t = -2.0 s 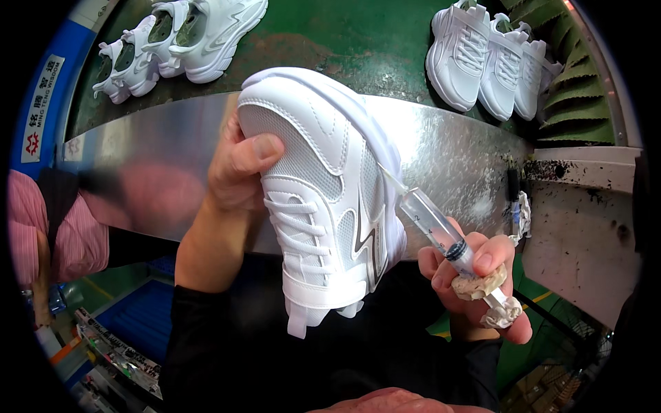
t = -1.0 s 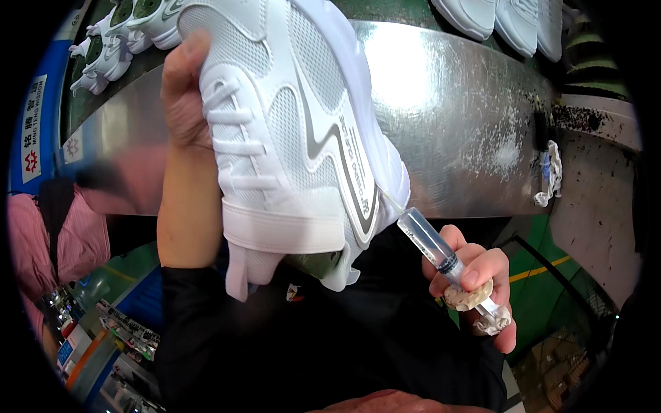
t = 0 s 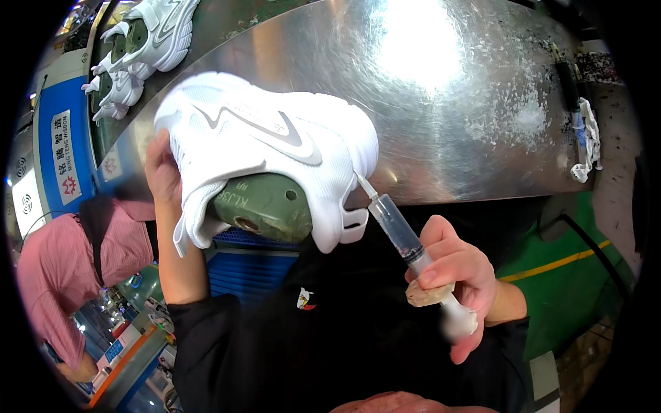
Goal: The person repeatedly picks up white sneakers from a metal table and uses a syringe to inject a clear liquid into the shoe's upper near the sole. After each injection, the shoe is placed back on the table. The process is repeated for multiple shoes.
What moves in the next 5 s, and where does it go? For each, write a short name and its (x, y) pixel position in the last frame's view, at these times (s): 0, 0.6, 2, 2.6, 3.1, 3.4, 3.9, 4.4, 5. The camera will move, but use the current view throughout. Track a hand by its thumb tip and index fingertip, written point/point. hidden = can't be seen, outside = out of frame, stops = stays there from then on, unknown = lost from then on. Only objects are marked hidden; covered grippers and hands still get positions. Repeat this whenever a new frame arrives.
white sneaker: (266, 155) (270, 176) (306, 180) (342, 169) (343, 148) (330, 129) (356, 168) (363, 169) (364, 174)
clear syringe with padded plunger: (406, 244) (372, 224) (430, 351) (490, 348) (468, 325) (467, 314) (533, 190) (465, 250) (360, 197)
left hand: (161, 130)/(192, 108) (208, 239)/(218, 202) (337, 292)/(364, 247) (409, 247)/(441, 211) (432, 230)/(468, 199) (431, 228)/(467, 195) (397, 277)/(429, 251) (356, 238)/(389, 220) (370, 242)/(407, 226)
right hand: (452, 367)/(418, 277) (398, 351)/(374, 254) outside/(422, 395) outside/(462, 396) (404, 376)/(426, 354) (407, 362)/(430, 349) (510, 276)/(548, 185) outside/(480, 303) outside/(338, 247)

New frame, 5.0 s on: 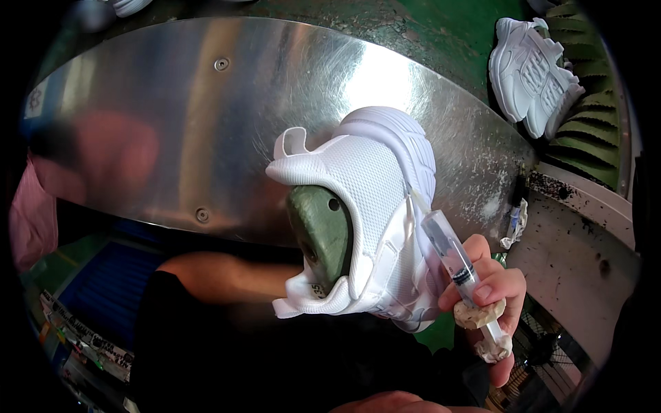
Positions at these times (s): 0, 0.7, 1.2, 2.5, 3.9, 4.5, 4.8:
white sneaker: (359, 217) (365, 214) (366, 215) (347, 210) (350, 203) (510, 59) (510, 59)
clear syringe with padded plunger: (456, 263) (453, 255) (460, 271) (462, 305) (516, 248) (491, 241) (495, 233)
left hand: (363, 279)/(387, 267) (365, 276)/(391, 268) (363, 270)/(390, 267) (326, 270)/(343, 255) (298, 312)/(313, 240) (446, 46)/(433, 40) outside
right hand: (500, 387)/(477, 296) (484, 397)/(467, 290) (495, 410)/(482, 314) (526, 392)/(482, 326) (533, 318)/(518, 245) (480, 266)/(487, 260) (492, 258)/(494, 259)

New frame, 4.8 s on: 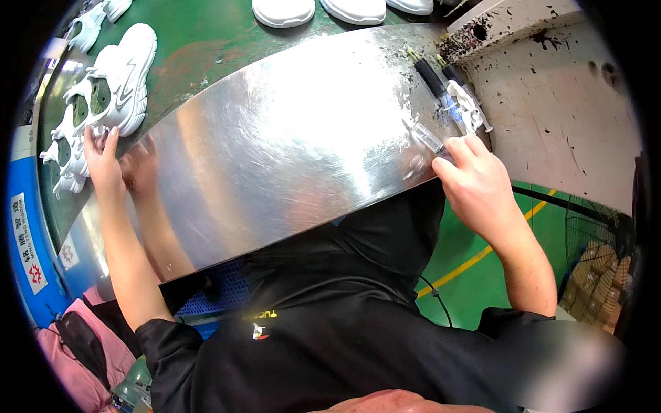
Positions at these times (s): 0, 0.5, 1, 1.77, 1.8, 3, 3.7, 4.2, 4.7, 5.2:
white sneaker: (124, 78) (122, 91) (166, 184) (160, 218) (160, 222) (154, 250) (160, 231) (164, 223) (164, 218) (170, 217)
clear syringe with padded plunger: (434, 145) (412, 174) (417, 185) (318, 204) (292, 210) (137, 265) (231, 225) (256, 228) (272, 234) (287, 244)
left hand: (113, 130)/(94, 124) (112, 118)/(90, 97) (123, 207)/(110, 172) (118, 202)/(112, 140) (121, 206)/(110, 142) (137, 270)/(117, 175) (123, 222)/(114, 147) (117, 205)/(121, 156) (110, 197)/(120, 155) (103, 189)/(120, 150)
right hand: (453, 175)/(453, 174) (427, 205)/(421, 198) (414, 285)/(411, 186) (510, 390)/(345, 218) (521, 401)/(309, 245) unknown

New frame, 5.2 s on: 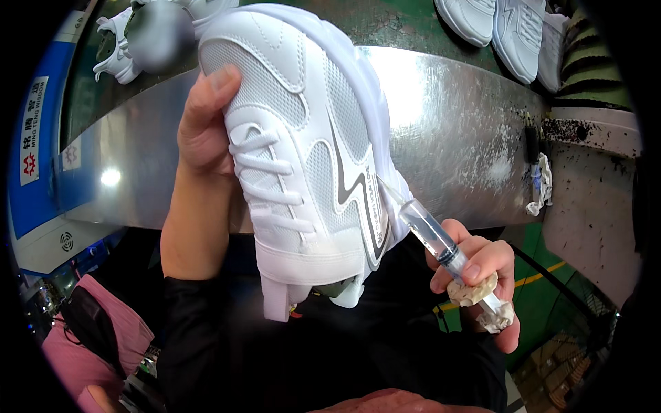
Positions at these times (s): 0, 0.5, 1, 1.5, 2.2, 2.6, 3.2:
white sneaker: (305, 160) (313, 157) (309, 160) (304, 161) (258, 176) (274, 207) (294, 205)
clear syringe with padded plunger: (438, 244) (437, 267) (431, 272) (423, 276) (400, 252) (395, 249) (393, 263)
left hand: (209, 75)/(264, 41) (223, 55)/(270, 38) (228, 50)/(261, 39) (221, 50)/(269, 39) (163, 181)/(180, 158) (222, 277)/(227, 231) (280, 305)/(293, 239)
right hand: (513, 356)/(461, 274) (503, 357)/(455, 291) (490, 360)/(448, 297) (462, 366)/(436, 305) (421, 351)/(410, 281) (411, 351)/(401, 277) (409, 368)/(401, 295)

